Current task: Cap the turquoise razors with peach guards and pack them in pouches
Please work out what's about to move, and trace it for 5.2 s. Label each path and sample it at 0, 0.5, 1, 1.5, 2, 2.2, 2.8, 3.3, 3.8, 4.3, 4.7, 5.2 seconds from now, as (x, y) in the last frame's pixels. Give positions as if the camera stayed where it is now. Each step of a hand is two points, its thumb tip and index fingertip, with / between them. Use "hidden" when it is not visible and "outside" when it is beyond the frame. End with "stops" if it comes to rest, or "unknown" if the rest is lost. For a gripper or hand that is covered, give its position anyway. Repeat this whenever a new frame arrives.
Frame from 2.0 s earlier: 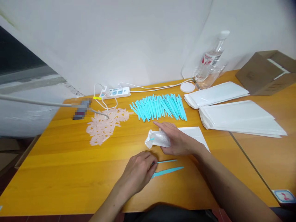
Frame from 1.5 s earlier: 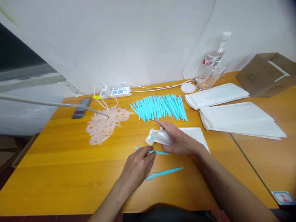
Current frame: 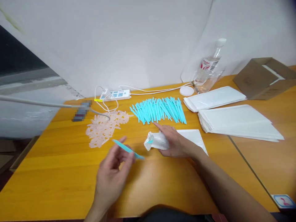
white padded pouch: (177, 141) (165, 140) (160, 132) (221, 86) (217, 96) stops
turquoise razor: (129, 150) (149, 141) hidden hidden hidden hidden hidden hidden hidden hidden hidden hidden
turquoise razor: hidden hidden hidden hidden hidden hidden (146, 125) (152, 140) (156, 138) stops
left hand: (134, 153)/(132, 142) (163, 153)/(138, 129) (167, 146)/(146, 116) (157, 149)/(148, 126) (140, 123)/(140, 127) (145, 121)/(143, 125) (153, 136)/(154, 142) (109, 142)/(110, 141) (138, 137)/(137, 137) (137, 142)/(140, 140) (129, 136)/(127, 140) (116, 140)/(115, 139)
right hand: (162, 149)/(154, 124) (157, 150)/(156, 117) (152, 160)/(169, 126) (219, 91)/(212, 84) (194, 109)/(190, 103) (159, 128)/(156, 128) (146, 125)/(147, 129) (157, 140)/(158, 146) (161, 138)/(161, 144) (163, 136)/(166, 143) stops

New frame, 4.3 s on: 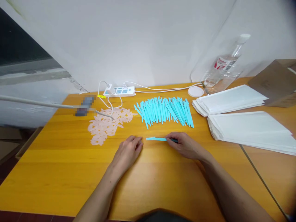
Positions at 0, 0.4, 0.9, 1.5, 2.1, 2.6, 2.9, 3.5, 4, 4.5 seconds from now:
turquoise razor: (162, 139) (163, 140) (163, 141) (164, 141) (163, 142) (163, 143) (165, 148) (164, 151) (166, 166) (168, 175)
peach razor guard: hidden hidden (120, 136) (139, 138) (144, 141) (147, 142) (153, 147) (152, 151) hidden hidden
left hand: (140, 143)/(142, 141) (132, 137)/(129, 140) (117, 139)/(116, 138) (137, 136)/(136, 137) (144, 141)/(143, 141) (147, 142)/(146, 143) (151, 150)/(152, 150) (154, 154)/(156, 151) (155, 167)/(159, 164) (119, 133)/(122, 128)
right hand: (168, 139)/(170, 146) (168, 140)/(171, 147) (168, 141)/(170, 147) (168, 140)/(169, 146) (167, 141)/(166, 146) (166, 141)/(166, 147) (167, 147)/(165, 150) (169, 117)/(171, 118) (173, 112)/(172, 115) (163, 138)/(165, 139)

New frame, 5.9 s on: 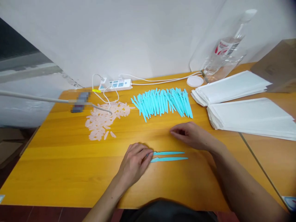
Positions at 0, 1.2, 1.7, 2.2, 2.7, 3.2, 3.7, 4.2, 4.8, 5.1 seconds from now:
turquoise razor: (169, 159) (169, 159) (169, 159) (169, 159) (169, 159) (176, 170) (169, 171) stops
turquoise razor: (167, 153) (167, 162) (167, 162) (167, 162) (167, 162) (176, 166) (168, 166) stops
turquoise razor: hidden (172, 111) (157, 135) (156, 134) (163, 155) (174, 162) (166, 162) stops
peach razor guard: hidden (113, 135) (130, 133) (139, 136) (149, 156) hidden hidden hidden hidden hidden
peach razor guard: hidden hidden hidden hidden hidden hidden hidden (105, 134) (137, 136) (140, 135)
left hand: (153, 155)/(155, 152) (109, 139)/(113, 134) (126, 136)/(129, 135) (136, 139)/(137, 137) (151, 158)/(155, 154) (167, 174)/(173, 167) (126, 149)/(129, 139) (106, 138)/(106, 135) (135, 135)/(136, 132) (137, 136)/(138, 141)
right hand: (173, 133)/(173, 138) (173, 114)/(173, 113) (160, 134)/(161, 137) (161, 133)/(162, 137) (166, 148)/(169, 153) (186, 107)/(188, 107) (192, 102)/(192, 105) (159, 134)/(155, 136) stops

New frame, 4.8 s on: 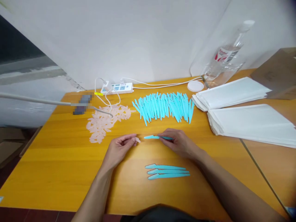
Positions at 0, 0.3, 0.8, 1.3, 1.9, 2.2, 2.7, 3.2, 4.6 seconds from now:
turquoise razor: (160, 138) (160, 137) (158, 139) (161, 149) (165, 164) stops
turquoise razor: hidden hidden hidden hidden hidden hidden (191, 115) (161, 131) (157, 141)
peach razor guard: (138, 140) (141, 138) (143, 138) (151, 150) hidden hidden hidden hidden hidden
peach razor guard: hidden hidden hidden hidden hidden hidden (98, 139) (139, 134) (147, 141)
left hand: (136, 139)/(137, 135) (138, 140)/(139, 144) (139, 140)/(139, 146) (149, 150)/(151, 156) (121, 149)/(123, 146) (100, 143)/(102, 138) (97, 143)/(97, 139) (141, 137)/(142, 138) (145, 141)/(146, 146)
right hand: (162, 139)/(155, 138) (161, 139)/(156, 138) (161, 140)/(156, 140) (163, 150)/(161, 154) (184, 135)/(183, 136) (190, 113)/(195, 115) (192, 113)/(193, 114) (166, 134)/(163, 137) (162, 143)/(153, 141)

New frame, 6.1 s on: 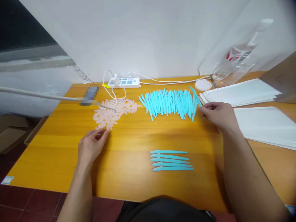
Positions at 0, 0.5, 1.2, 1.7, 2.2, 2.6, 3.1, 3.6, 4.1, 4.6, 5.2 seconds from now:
turquoise razor: (197, 99) (165, 129) (164, 129) (164, 126) (164, 126) (166, 129) (169, 146) stops
turquoise razor: hidden hidden hidden hidden hidden hidden hidden hidden (196, 110) (169, 126) (169, 130)
peach razor guard: (107, 129) (129, 135) (143, 129) (146, 128) (145, 127) (152, 130) (158, 146) hidden hidden hidden hidden
peach razor guard: hidden hidden hidden hidden hidden hidden hidden hidden hidden (97, 133) (114, 133)
left hand: (107, 132)/(105, 131) (129, 135)/(128, 132) (140, 130)/(140, 128) (143, 131)/(142, 128) (142, 129)/(141, 126) (150, 131)/(149, 129) (156, 148)/(159, 148) (145, 142)/(149, 137) (119, 133)/(120, 130) (96, 136)/(97, 132) (117, 133)/(117, 129)
right hand: (200, 109)/(201, 111) (179, 131)/(177, 130) (181, 127)/(178, 127) (183, 124)/(180, 126) (181, 124)/(180, 125) (178, 128)/(178, 131) (181, 144)/(185, 147) (195, 114)/(199, 117) (196, 112)/(199, 116) (177, 128)/(177, 131) (175, 131)/(177, 134)

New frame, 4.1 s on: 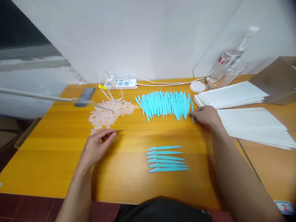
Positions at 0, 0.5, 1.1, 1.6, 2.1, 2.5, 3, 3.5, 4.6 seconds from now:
turquoise razor: (192, 111) (165, 127) (166, 131) (166, 131) (162, 144) (165, 146) stops
peach razor guard: hidden (93, 135) (110, 135) (151, 132) (153, 145) (152, 146) hidden hidden hidden
left hand: (115, 135)/(116, 132) (92, 138)/(93, 134) (113, 135)/(113, 131) (150, 132)/(148, 132) (150, 146)/(152, 146) (153, 153)/(157, 144) (153, 153)/(157, 143) (152, 174)/(157, 165) (149, 165)/(156, 157)
right hand: (192, 113)/(194, 117) (173, 130)/(173, 132) (172, 133)/(173, 135) (173, 133)/(173, 136) unknown

